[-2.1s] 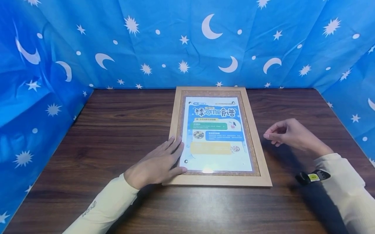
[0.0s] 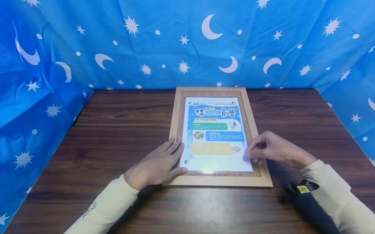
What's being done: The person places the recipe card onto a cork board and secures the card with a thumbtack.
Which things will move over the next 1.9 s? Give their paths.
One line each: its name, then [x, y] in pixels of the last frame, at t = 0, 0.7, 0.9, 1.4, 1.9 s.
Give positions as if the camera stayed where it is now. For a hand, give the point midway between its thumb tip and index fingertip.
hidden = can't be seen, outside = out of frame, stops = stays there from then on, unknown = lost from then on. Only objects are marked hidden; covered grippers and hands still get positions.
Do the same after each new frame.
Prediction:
small metal thumbtack: [247, 154] [244, 163] stops
right hand: [238, 155] [236, 161] stops

